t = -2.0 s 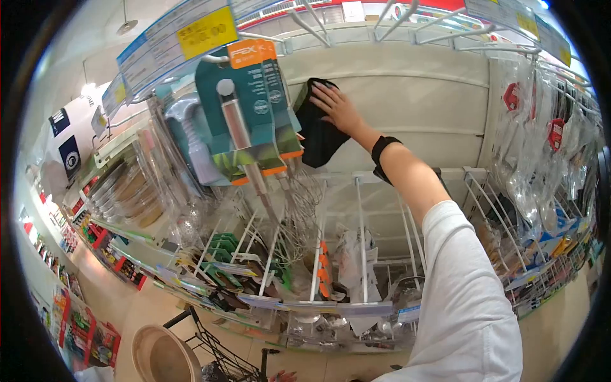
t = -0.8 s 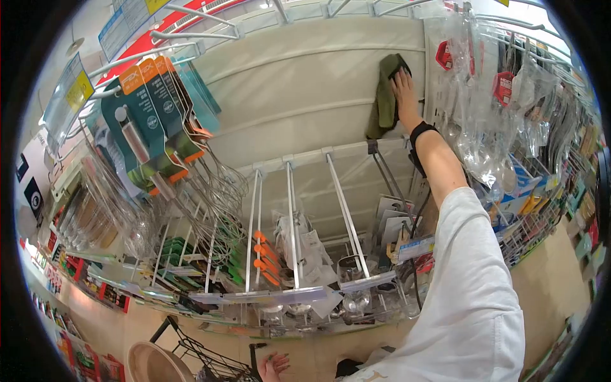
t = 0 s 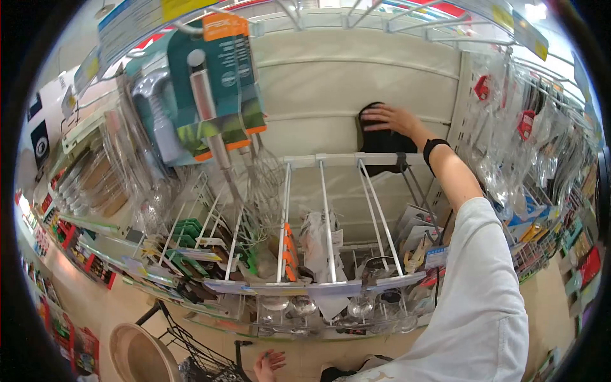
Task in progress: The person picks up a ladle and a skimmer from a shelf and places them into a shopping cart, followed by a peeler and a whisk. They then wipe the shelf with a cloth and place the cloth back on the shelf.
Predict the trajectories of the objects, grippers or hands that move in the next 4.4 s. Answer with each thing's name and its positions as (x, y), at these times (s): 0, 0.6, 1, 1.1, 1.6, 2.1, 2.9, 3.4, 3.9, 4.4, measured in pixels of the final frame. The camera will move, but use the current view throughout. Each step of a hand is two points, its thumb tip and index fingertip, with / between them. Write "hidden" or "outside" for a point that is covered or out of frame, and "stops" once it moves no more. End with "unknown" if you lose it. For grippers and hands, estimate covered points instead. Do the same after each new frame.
black and olive cleaning cloth: (382, 139) (307, 149) (296, 141) (299, 131) (402, 125) (363, 129) (403, 125) (411, 163) (403, 150) (319, 170)
left hand: (264, 357)/(272, 350) (250, 364)/(257, 357) (247, 369)/(251, 362) (251, 363)/(255, 357) (260, 326)/(264, 322) (264, 341)/(268, 336) (261, 341)/(268, 339) (266, 339)/(271, 334) (275, 335)/(281, 333) (266, 349)/(272, 346)
right hand: (388, 121)/(366, 123) (308, 134)/(286, 137) (296, 126)/(278, 122) (306, 115)/(287, 111) (406, 94)/(400, 90) (369, 101)/(369, 100) (419, 106)/(420, 104) (411, 155)/(412, 156) (374, 156)/(374, 154) (299, 150)/(305, 155)

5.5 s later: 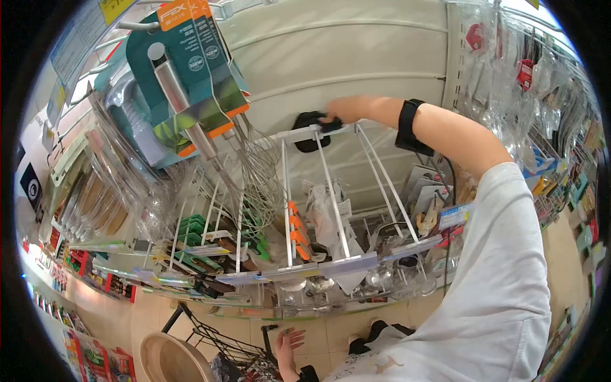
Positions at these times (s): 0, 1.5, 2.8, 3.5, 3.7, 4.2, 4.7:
black and olive cleaning cloth: (313, 130) (352, 103) (457, 157) (423, 156) (419, 147) (417, 218) (381, 155)
left hand: (286, 332)/(292, 329) (295, 315)/(298, 309) (316, 303)/(321, 301) (318, 305)/(323, 303) (316, 308)/(322, 305) (306, 310)/(312, 307) (298, 322)/(304, 317)
right hand: (340, 120)/(320, 126) (368, 63)/(363, 64) (464, 120)/(456, 112) (417, 143)/(410, 136) (412, 133)/(403, 127) (424, 200)/(398, 195) (374, 141)/(364, 140)

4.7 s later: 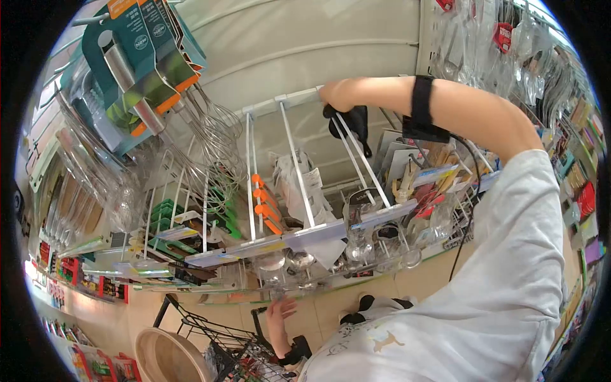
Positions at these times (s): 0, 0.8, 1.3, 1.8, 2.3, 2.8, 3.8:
black and olive cleaning cloth: (349, 121) (383, 142) (304, 191) (295, 130) (289, 152) (265, 131) (272, 145)
left hand: (279, 302)/(285, 297) (279, 294)/(286, 289) (270, 314)/(277, 308) (265, 330)/(271, 325) (268, 315)/(274, 309) (267, 329)/(274, 323) (263, 324)/(270, 319)
right hand: (341, 106)/(330, 107) (382, 108)/(370, 116) (304, 178)/(290, 184) (292, 120)/(279, 125) (282, 122)/(283, 129) (262, 120)/(237, 120) (273, 99)/(259, 94)

